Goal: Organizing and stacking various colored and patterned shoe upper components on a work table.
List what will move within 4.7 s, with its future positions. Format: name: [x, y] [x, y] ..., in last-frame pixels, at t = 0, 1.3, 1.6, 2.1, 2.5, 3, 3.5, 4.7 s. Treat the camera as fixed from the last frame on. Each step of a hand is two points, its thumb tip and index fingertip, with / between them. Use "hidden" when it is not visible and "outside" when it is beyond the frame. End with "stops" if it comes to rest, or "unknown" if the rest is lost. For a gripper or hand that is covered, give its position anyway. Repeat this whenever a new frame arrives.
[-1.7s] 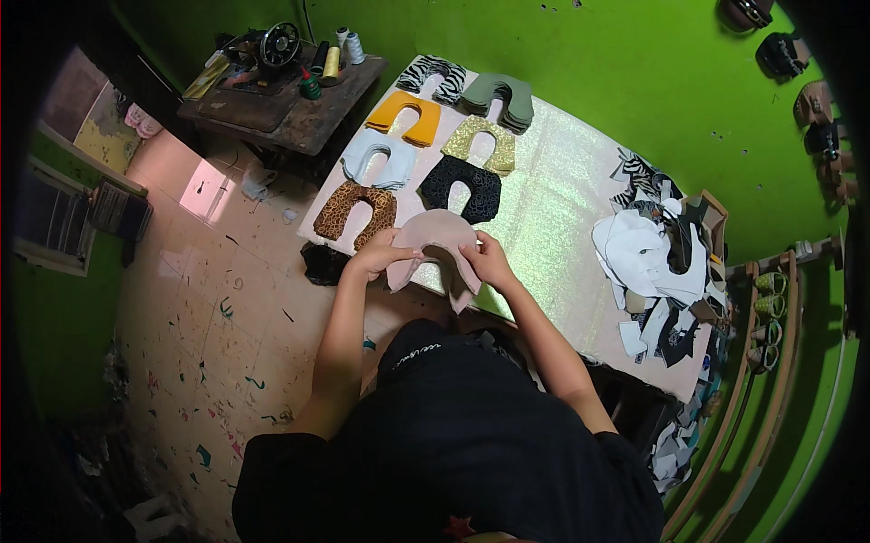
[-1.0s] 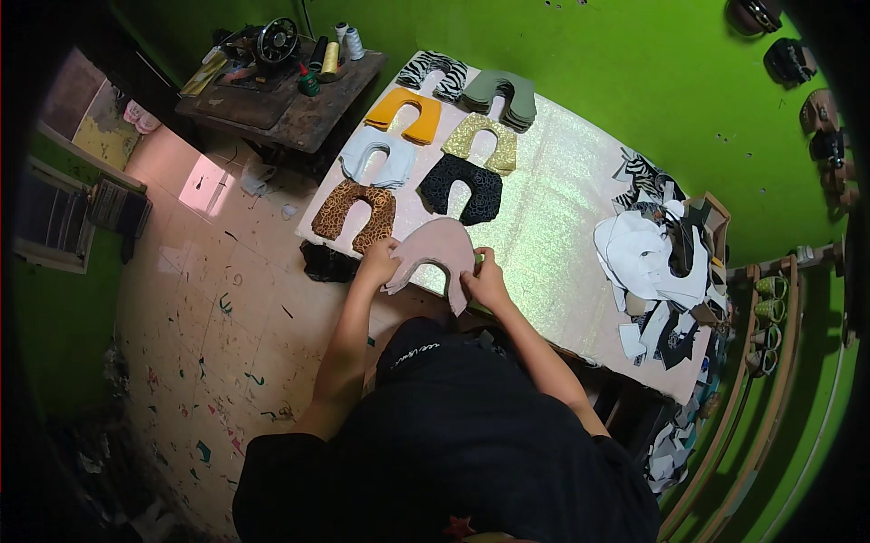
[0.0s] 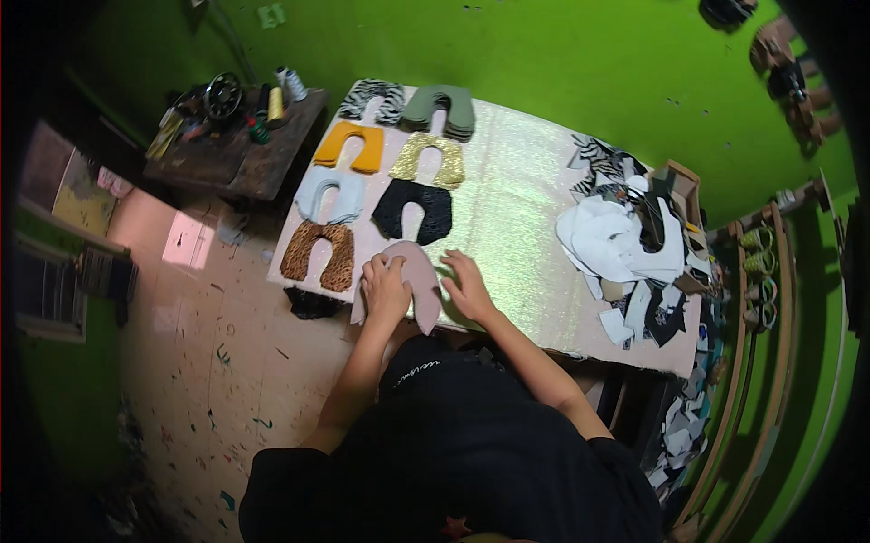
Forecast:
pink U-shaped shoe upper with white backing: [587, 233] [602, 247] [614, 243] [637, 232] [605, 220] [452, 239] [392, 257] [394, 267]
pink U-shaped shoe upper with white backing: hidden hidden [576, 227] [589, 230] [534, 222] [392, 238] [336, 255] [331, 267]
left hand: [406, 283]/[402, 262] [566, 259]/[561, 243] [574, 243]/[568, 242] [589, 231]/[586, 225] [532, 229]/[540, 218] [396, 253]/[407, 240] [368, 275]/[361, 277] [366, 288]/[356, 286]
right hand: [442, 282]/[444, 260] [619, 258]/[619, 246] [627, 257]/[640, 233] [647, 246]/[644, 246] [615, 230]/[606, 226] [471, 248]/[463, 241] [422, 266]/[431, 258] [433, 277]/[435, 274]

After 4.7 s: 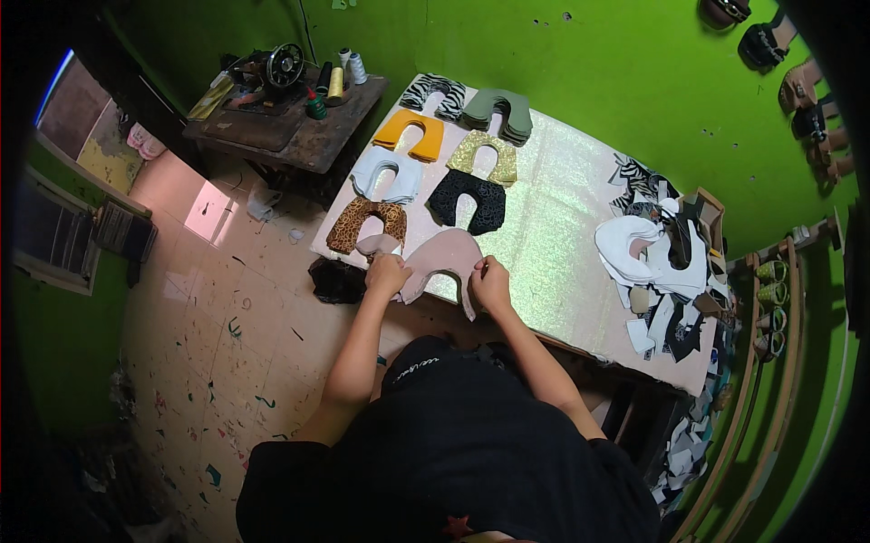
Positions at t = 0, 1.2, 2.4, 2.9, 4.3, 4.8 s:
pink U-shaped shoe upper with white backing: [379, 246] [405, 241] [449, 251] stops
left hand: [411, 271]/[401, 268] [386, 222]/[376, 209] [426, 260]/[422, 251] [416, 272]/[409, 253] [574, 283]/[572, 269] [583, 283]/[579, 272]
right hand: [479, 268]/[481, 265] [442, 284]/[446, 253] [473, 266]/[483, 256] [472, 276]/[484, 252] [607, 276]/[626, 254] [608, 271]/[620, 259]

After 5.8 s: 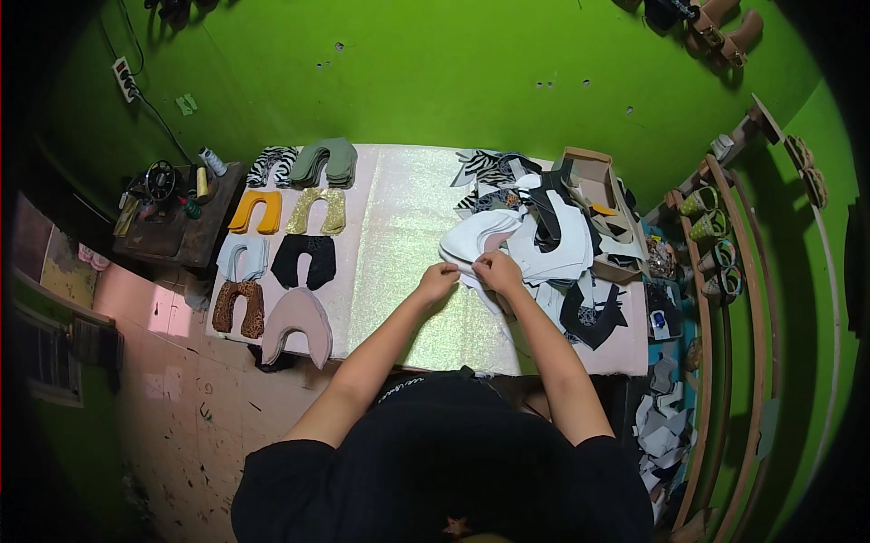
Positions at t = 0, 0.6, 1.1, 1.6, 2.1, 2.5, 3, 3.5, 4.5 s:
pink U-shaped shoe upper with white backing: [468, 239] [476, 235] [464, 244] [480, 229] [502, 180] [395, 247] [340, 220] [245, 279] [291, 309]
pink U-shaped shoe upper with white backing: hidden hidden [455, 248] [476, 233] [499, 185] [379, 237] [285, 289] [252, 296] [254, 299]
left hand: [461, 273]/[460, 270] [453, 268]/[444, 258] [448, 256]/[440, 247] [475, 265]/[473, 255] [467, 246]/[466, 251] [369, 235]/[400, 230] [273, 284]/[286, 272] [258, 298]/[257, 278] [272, 323]/[253, 300]
right hand: [479, 264]/[482, 263] [479, 271]/[480, 261] [470, 267]/[478, 261] [492, 247]/[495, 246] [529, 198]/[528, 195] [397, 264]/[396, 249] [364, 226]/[358, 214] [275, 268]/[269, 250] [327, 314]/[338, 317]

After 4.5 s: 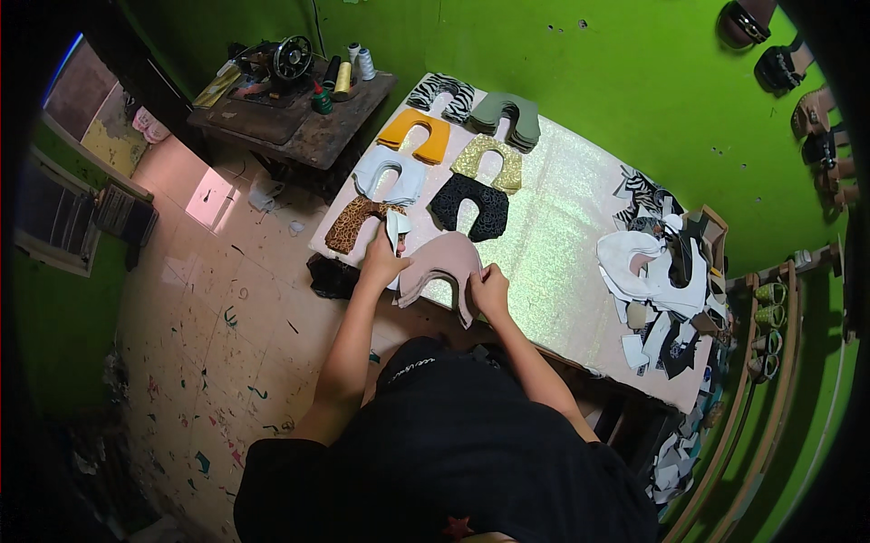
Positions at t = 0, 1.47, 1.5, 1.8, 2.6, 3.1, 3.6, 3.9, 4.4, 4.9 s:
pink U-shaped shoe upper with white backing: [443, 254] [467, 258] [467, 258] [467, 258] hidden hidden hidden hidden hidden hidden
pink U-shaped shoe upper with white backing: [394, 228] [400, 247] [404, 246] [439, 243] [445, 254] [445, 258] [447, 258] [457, 258] stops
left hand: [412, 262]/[394, 229] [403, 238]/[417, 234] [410, 239]/[424, 236] [429, 253]/[415, 225] [418, 273]/[416, 252] [414, 276]/[413, 256] [418, 273]/[413, 252] [443, 283]/[446, 250] [452, 275]/[446, 246] [568, 292]/[573, 277]
right hand: [472, 271]/[482, 277] [427, 283]/[427, 248] [429, 279]/[426, 247] [458, 251]/[452, 242] [469, 280]/[479, 274] [467, 286]/[477, 281] [468, 291]/[487, 273] [447, 289]/[462, 254] [535, 279]/[548, 263] [613, 289]/[622, 273]

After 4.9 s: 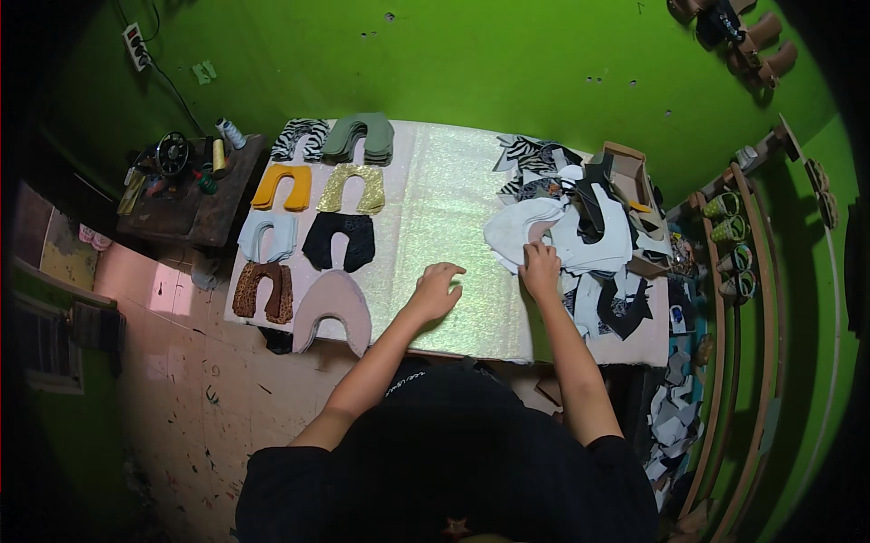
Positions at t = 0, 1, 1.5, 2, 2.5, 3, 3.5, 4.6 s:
pink U-shaped shoe upper with white backing: [510, 231] [511, 226] [518, 224] [515, 224] [525, 215] [577, 185] [513, 223] [269, 262]
pink U-shaped shoe upper with white backing: hidden hidden hidden [503, 239] [510, 224] [564, 191] [490, 225] [264, 298]
left hand: [458, 290]/[462, 272] [493, 249]/[487, 244] [486, 244]/[475, 237] [488, 241]/[484, 234] [497, 237]/[503, 232] [512, 273]/[517, 253] [479, 214]/[503, 223] [270, 286]/[271, 284]
right hand: [523, 267]/[527, 247] [521, 258]/[522, 257] [536, 235]/[536, 226] [520, 242]/[527, 237] [518, 246]/[520, 238] [583, 207]/[584, 202] [509, 236]/[500, 219] [334, 246]/[332, 254]

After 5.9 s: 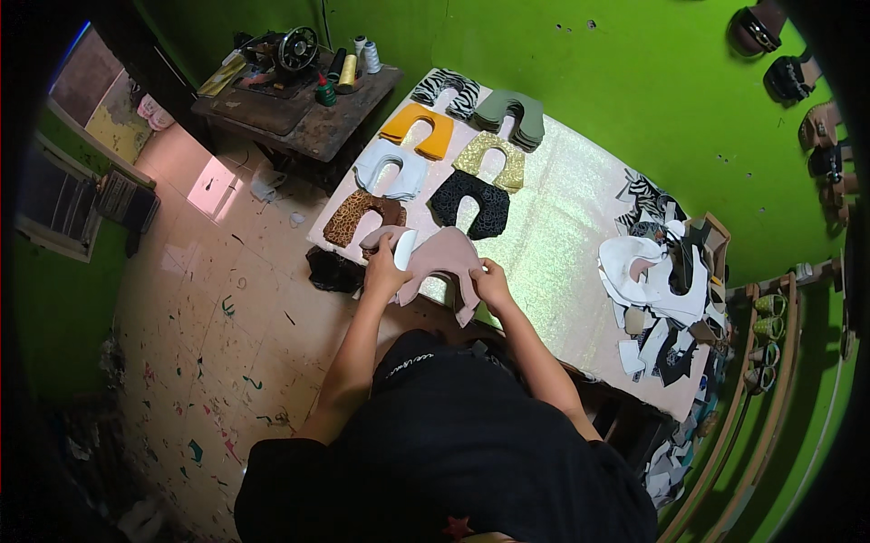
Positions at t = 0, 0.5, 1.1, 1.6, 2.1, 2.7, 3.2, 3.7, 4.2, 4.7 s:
pink U-shaped shoe upper with white backing: [396, 243] [393, 245] [378, 230] [408, 252] [427, 240] [443, 254] stops
left hand: [411, 274]/[390, 233] [405, 275]/[389, 232] [394, 245]/[368, 224] [383, 239]/[421, 238] [428, 262]/[414, 226] [409, 275]/[412, 250] [411, 275]/[413, 248] [427, 280]/[432, 261] [480, 269]/[475, 252] [577, 299]/[577, 288]
right hand: [469, 269]/[470, 266] [464, 277]/[474, 271] [451, 288]/[450, 271] [411, 306]/[425, 239] [448, 260]/[442, 256] [466, 278]/[474, 272] [468, 282]/[478, 275] [464, 281]/[468, 261] [521, 290]/[521, 276] [612, 295]/[628, 280]

